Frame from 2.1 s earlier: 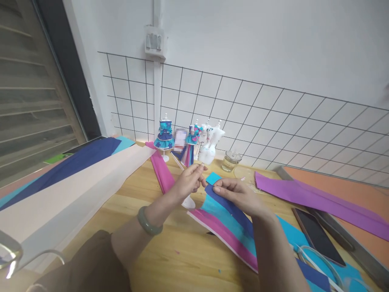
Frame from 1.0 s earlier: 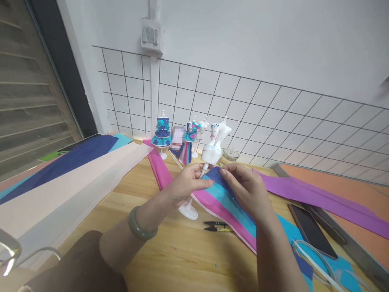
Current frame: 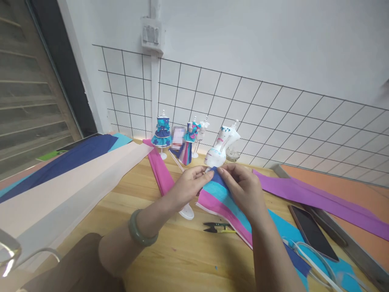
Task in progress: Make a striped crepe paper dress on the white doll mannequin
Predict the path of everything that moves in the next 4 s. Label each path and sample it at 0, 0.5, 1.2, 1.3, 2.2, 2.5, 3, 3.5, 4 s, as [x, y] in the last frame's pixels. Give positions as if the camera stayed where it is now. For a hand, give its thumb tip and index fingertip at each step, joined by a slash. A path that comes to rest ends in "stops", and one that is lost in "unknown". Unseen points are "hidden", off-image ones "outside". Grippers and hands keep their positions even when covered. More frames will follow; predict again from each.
navy, turquoise and pink striped crepe paper: [234, 208] [232, 208] [232, 208] [233, 208] [232, 209] [230, 207] [227, 211] stops
left hand: [216, 171]/[220, 173] [213, 168]/[219, 174] [213, 168]/[218, 173] [214, 168]/[219, 173] [215, 170]/[212, 177] [213, 169]/[214, 174] [209, 167]/[208, 176] [206, 166]/[208, 171] [208, 176]/[208, 171]
right hand: [220, 169]/[219, 174] [218, 169]/[219, 176] [218, 169]/[219, 176] [218, 169]/[219, 176] [216, 172]/[218, 177] [214, 172]/[216, 177] [212, 176]/[212, 180] [214, 174]/[212, 183] [213, 175]/[211, 179]

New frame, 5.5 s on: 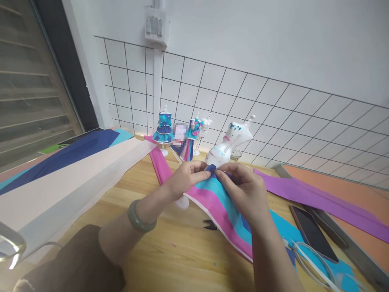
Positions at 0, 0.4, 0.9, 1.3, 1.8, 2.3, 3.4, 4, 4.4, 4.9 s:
white doll mannequin on a stand: [218, 157] [219, 156] [220, 157] [222, 158] [217, 162] [209, 161] [192, 153] [203, 158] [206, 159] [207, 160]
navy, turquoise and pink striped crepe paper: [227, 206] [227, 208] [228, 210] [228, 208] [227, 211] [222, 211] [189, 181] [208, 200] [210, 204] [211, 204]
left hand: [215, 173]/[216, 174] [217, 172]/[218, 173] [217, 169]/[217, 177] [213, 163]/[210, 180] [217, 173]/[211, 149] [210, 171]/[208, 148] [194, 158]/[190, 139] [202, 163]/[198, 142] [205, 164]/[202, 146] [209, 171]/[209, 150]
right hand: [218, 173]/[217, 172] [219, 172]/[219, 173] [219, 170]/[222, 174] [221, 170]/[225, 153] [217, 174]/[222, 153] [210, 175]/[215, 152] [185, 197]/[183, 188] [208, 175]/[208, 182] [206, 173]/[205, 179] [209, 173]/[210, 181]

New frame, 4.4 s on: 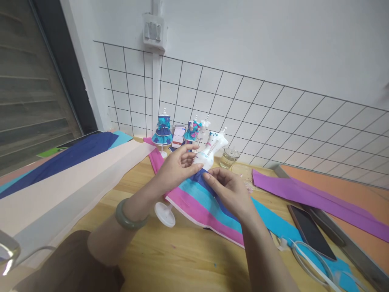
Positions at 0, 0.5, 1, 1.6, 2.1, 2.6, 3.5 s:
left hand: [204, 165]/[201, 148] [207, 172]/[207, 152] [204, 169]/[207, 147] [206, 170]/[209, 148] [208, 172]/[212, 149] [209, 173]/[213, 148] [202, 164]/[195, 149]
right hand: [205, 174]/[204, 180] [208, 173]/[209, 182] [210, 177]/[204, 178] [211, 177]/[204, 174] [213, 174]/[210, 174] [212, 172]/[213, 177] [207, 179]/[211, 168]

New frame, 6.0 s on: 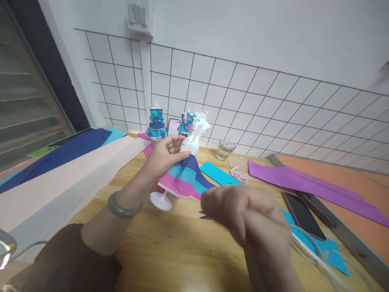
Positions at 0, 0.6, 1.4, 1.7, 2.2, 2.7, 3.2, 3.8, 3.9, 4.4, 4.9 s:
white doll mannequin on a stand: [190, 147] [197, 152] [195, 146] [196, 147] [197, 148] [196, 148] [197, 149] [195, 148] stops
navy, turquoise and pink striped crepe paper: [190, 178] [192, 189] [196, 187] [196, 187] [197, 187] [197, 188] [198, 190] [196, 192] [196, 192] [194, 191] [195, 194]
left hand: [192, 153]/[187, 138] [196, 158]/[197, 140] [195, 152]/[194, 134] [197, 155]/[196, 136] [195, 161]/[195, 137] [194, 160]/[195, 138] [195, 161]/[197, 139] [196, 158]/[192, 138] [195, 158]/[190, 136] [196, 155]/[192, 133] [196, 157]/[195, 132]

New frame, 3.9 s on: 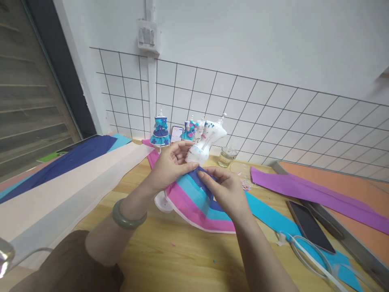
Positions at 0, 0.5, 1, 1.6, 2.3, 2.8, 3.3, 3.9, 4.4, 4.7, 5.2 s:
white doll mannequin on a stand: [199, 154] [199, 153] [200, 153] [203, 155] [205, 156] [200, 160] [187, 152] [186, 151] [193, 155] [198, 161] [200, 161]
navy, turquoise and pink striped crepe paper: [201, 200] [199, 198] [200, 201] [201, 200] [201, 198] [198, 198] [180, 179] [191, 178] [186, 191] [190, 197] [193, 196]
left hand: [200, 166]/[195, 145] [200, 163]/[197, 142] [201, 165]/[199, 141] [200, 170]/[200, 143] [200, 170]/[202, 144] [202, 171]/[197, 150] [193, 158]/[185, 143] [192, 157]/[185, 143] [195, 163]/[194, 145] [199, 170]/[202, 152] [200, 167]/[203, 151]
right hand: [199, 172]/[195, 173] [202, 172]/[200, 177] [203, 175]/[198, 178] [203, 173]/[203, 176] [204, 170]/[208, 175] [202, 173]/[204, 177] [183, 198]/[180, 180] [175, 199]/[170, 202] [210, 167]/[204, 170] [199, 173]/[202, 183] [194, 176]/[201, 187]

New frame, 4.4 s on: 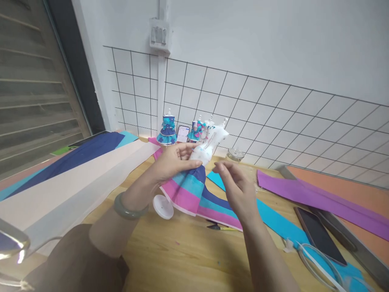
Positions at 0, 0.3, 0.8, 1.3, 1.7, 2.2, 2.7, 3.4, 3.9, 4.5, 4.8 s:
white doll mannequin on a stand: [202, 155] [207, 162] [209, 161] [205, 157] [208, 158] [209, 159] [210, 159] [196, 151] [197, 150] [207, 157] [208, 159]
navy, turquoise and pink striped crepe paper: [194, 191] [198, 196] [201, 196] [203, 194] [205, 200] [204, 196] [205, 197] [195, 180] [195, 175] [198, 195] [204, 202]
left hand: [204, 163]/[203, 145] [209, 170]/[211, 152] [210, 168]/[212, 151] [208, 169]/[210, 149] [207, 174]/[212, 149] [208, 173]/[212, 148] [212, 173]/[214, 149] [203, 157]/[203, 147] [202, 154]/[202, 144] [209, 168]/[212, 149] [207, 167]/[209, 147]
right hand: [220, 168]/[213, 170] [208, 173]/[210, 183] [203, 176]/[209, 187] [207, 176]/[208, 179] [209, 177]/[207, 175] [209, 174]/[211, 175] [209, 174]/[212, 176] [193, 198]/[195, 182] [183, 201]/[178, 199] [210, 172]/[210, 176] [204, 178]/[209, 185]

